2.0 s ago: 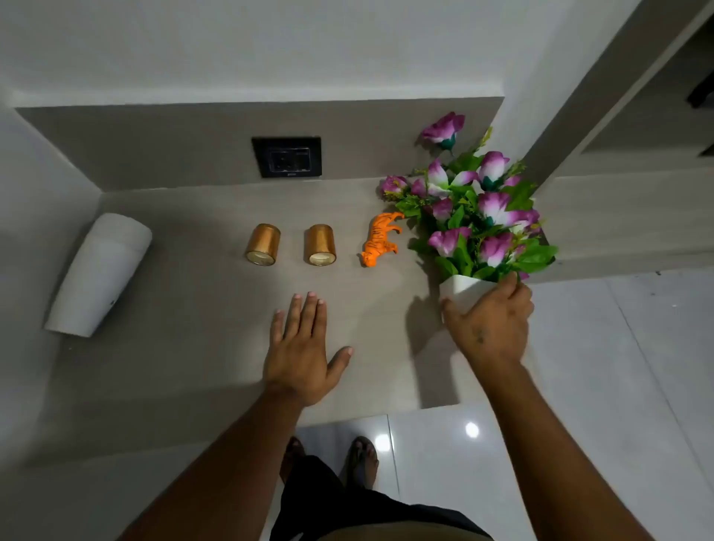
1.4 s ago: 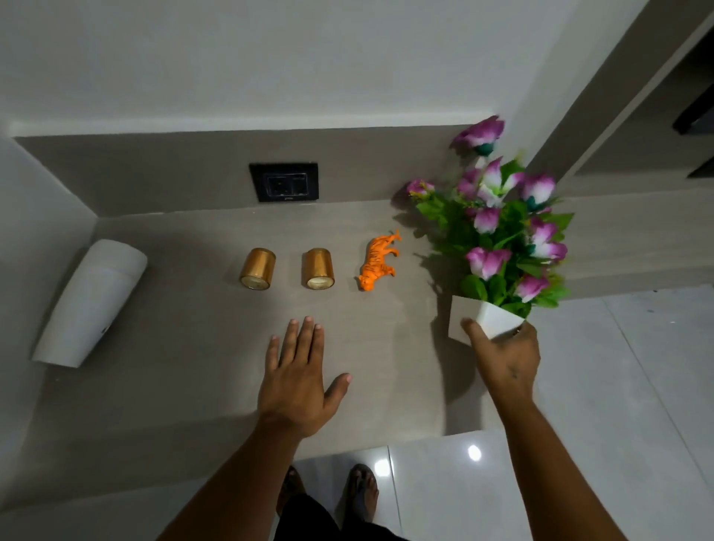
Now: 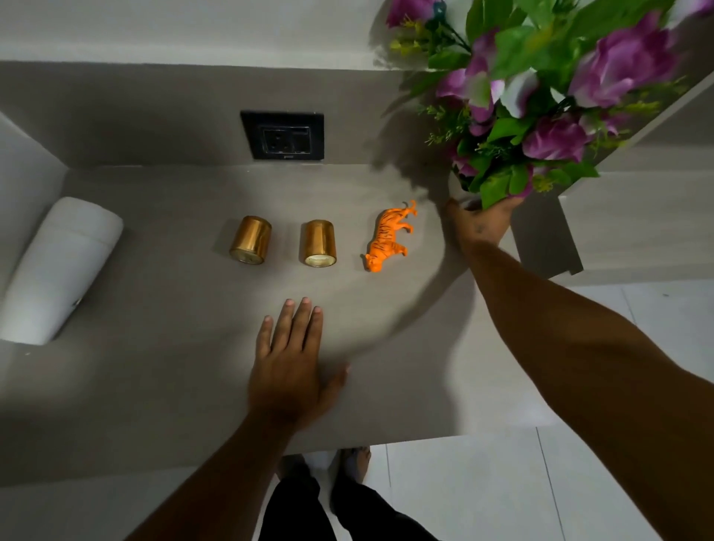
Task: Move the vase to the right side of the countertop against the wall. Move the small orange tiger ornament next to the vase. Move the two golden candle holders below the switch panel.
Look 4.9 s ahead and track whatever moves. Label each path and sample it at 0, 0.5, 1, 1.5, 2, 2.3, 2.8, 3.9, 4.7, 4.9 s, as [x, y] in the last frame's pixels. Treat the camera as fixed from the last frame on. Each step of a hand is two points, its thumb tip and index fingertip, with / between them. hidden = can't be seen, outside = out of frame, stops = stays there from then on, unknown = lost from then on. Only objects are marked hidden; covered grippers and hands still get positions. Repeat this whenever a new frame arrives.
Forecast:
small orange tiger ornament: [386, 236] [386, 236] [390, 227] [410, 222] [410, 209] stops
golden candle holder: [251, 240] [251, 240] [251, 240] [251, 240] [251, 240] [251, 240] [251, 240] [242, 205] [241, 184] [242, 182]
golden candle holder: [319, 243] [319, 243] [319, 243] [319, 243] [319, 243] [319, 243] [319, 243] [331, 209] [332, 187] [333, 185]
left hand: [344, 363]/[314, 310] [343, 360]/[314, 309] [344, 356]/[313, 308] [345, 356]/[314, 307] [345, 356]/[315, 306] [342, 354]/[315, 306] [312, 361]/[273, 318] [262, 212]/[243, 195] [264, 204]/[239, 181] [266, 203]/[240, 184]
right hand: [449, 199]/[506, 187] [392, 313]/[433, 289] [374, 274]/[378, 234] [393, 243]/[402, 231] [398, 232]/[409, 221] [377, 255]/[416, 230] [331, 346]/[363, 300] [308, 211]/[339, 193] [314, 205]/[339, 187] [314, 202]/[339, 187]

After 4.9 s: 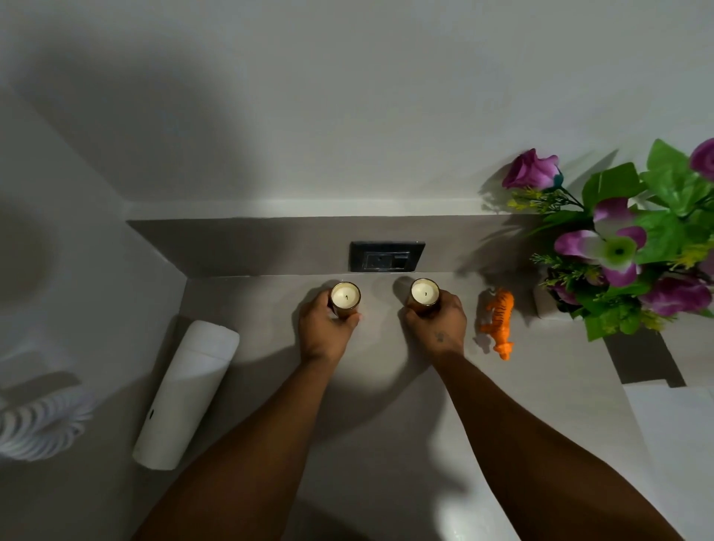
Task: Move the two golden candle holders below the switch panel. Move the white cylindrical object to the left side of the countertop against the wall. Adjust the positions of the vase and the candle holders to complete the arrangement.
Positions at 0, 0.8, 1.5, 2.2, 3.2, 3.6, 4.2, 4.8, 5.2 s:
white cylindrical air freshener: [186, 394] [186, 394] [186, 394] [201, 378] [200, 276] [168, 262] [168, 258] [172, 279] [172, 279]
left hand: [363, 317]/[339, 297] [361, 320]/[333, 293] [331, 397]/[304, 358] [205, 445]/[169, 398] [213, 310]/[184, 271] [168, 273]/[150, 248] [204, 295]/[139, 243] [404, 418]/[372, 362] [403, 417]/[373, 362]
right hand: [404, 311]/[426, 295] [402, 316]/[428, 296] [344, 408]/[368, 363] [343, 411]/[367, 364] [342, 410]/[367, 363] [343, 410]/[368, 362] [342, 411]/[366, 365] [422, 412]/[447, 370] [482, 412]/[501, 386]

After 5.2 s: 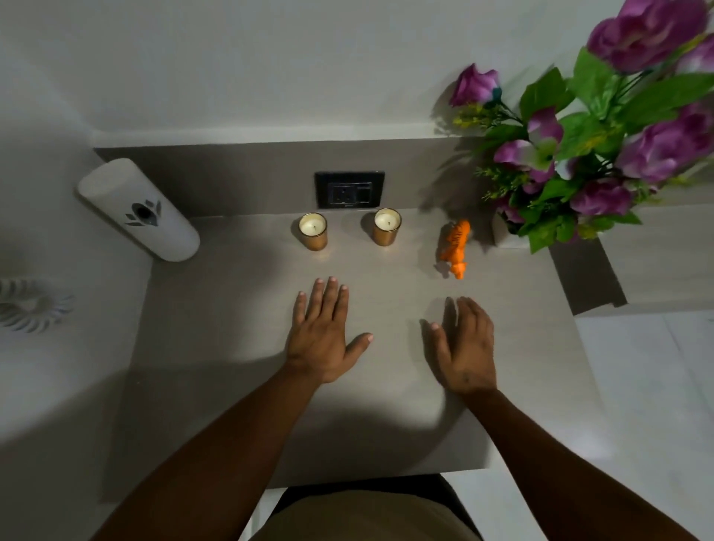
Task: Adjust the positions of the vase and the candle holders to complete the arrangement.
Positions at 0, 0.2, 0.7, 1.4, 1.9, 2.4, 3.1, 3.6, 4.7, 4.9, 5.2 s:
white vase with purple flowers: [569, 173] [569, 173] [579, 173] [584, 172] [572, 174] stops
small orange tiger ornament: [456, 248] [456, 248] [456, 248] [456, 248] [456, 248] [469, 236] [463, 246] stops
left hand: [367, 332]/[341, 287] [368, 330]/[343, 286] [369, 329]/[343, 285] [369, 329]/[344, 285] [370, 327]/[344, 285] [371, 328]/[344, 285] [350, 331]/[326, 289] [343, 291]/[291, 257] [323, 245]/[301, 236] stops
right hand: [437, 323]/[458, 303] [503, 286]/[541, 283] [493, 238]/[543, 232] [499, 242]/[549, 236] [436, 280]/[470, 249] [456, 260]/[469, 223] [374, 311]/[406, 275] [366, 273]/[403, 250] [370, 241]/[402, 226] stops

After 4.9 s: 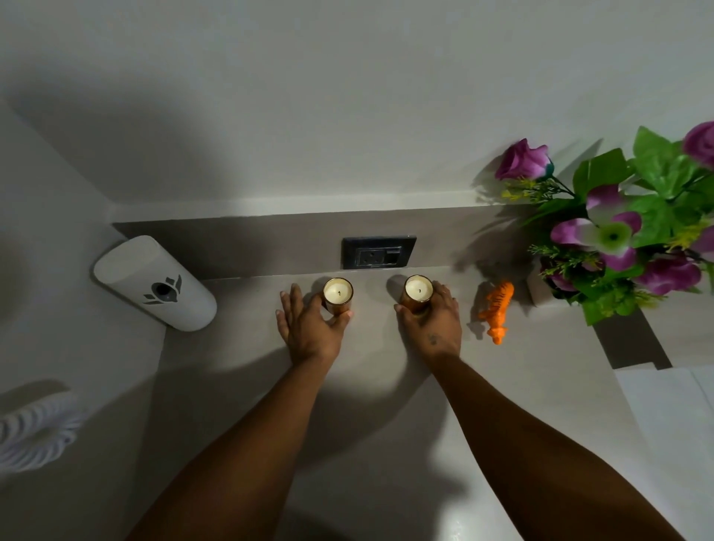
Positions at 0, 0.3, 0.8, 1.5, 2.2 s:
white cylindrical air freshener: [157, 286] [157, 286] [157, 286] [157, 286] [174, 275]
left hand: [347, 309]/[323, 296] [347, 311]/[321, 297] [346, 312]/[316, 293] [320, 353]/[275, 314] [177, 284]/[139, 245]
right hand: [399, 304]/[430, 285] [400, 303]/[429, 284] [401, 306]/[435, 287] [350, 405]/[375, 355] [348, 405]/[373, 353]

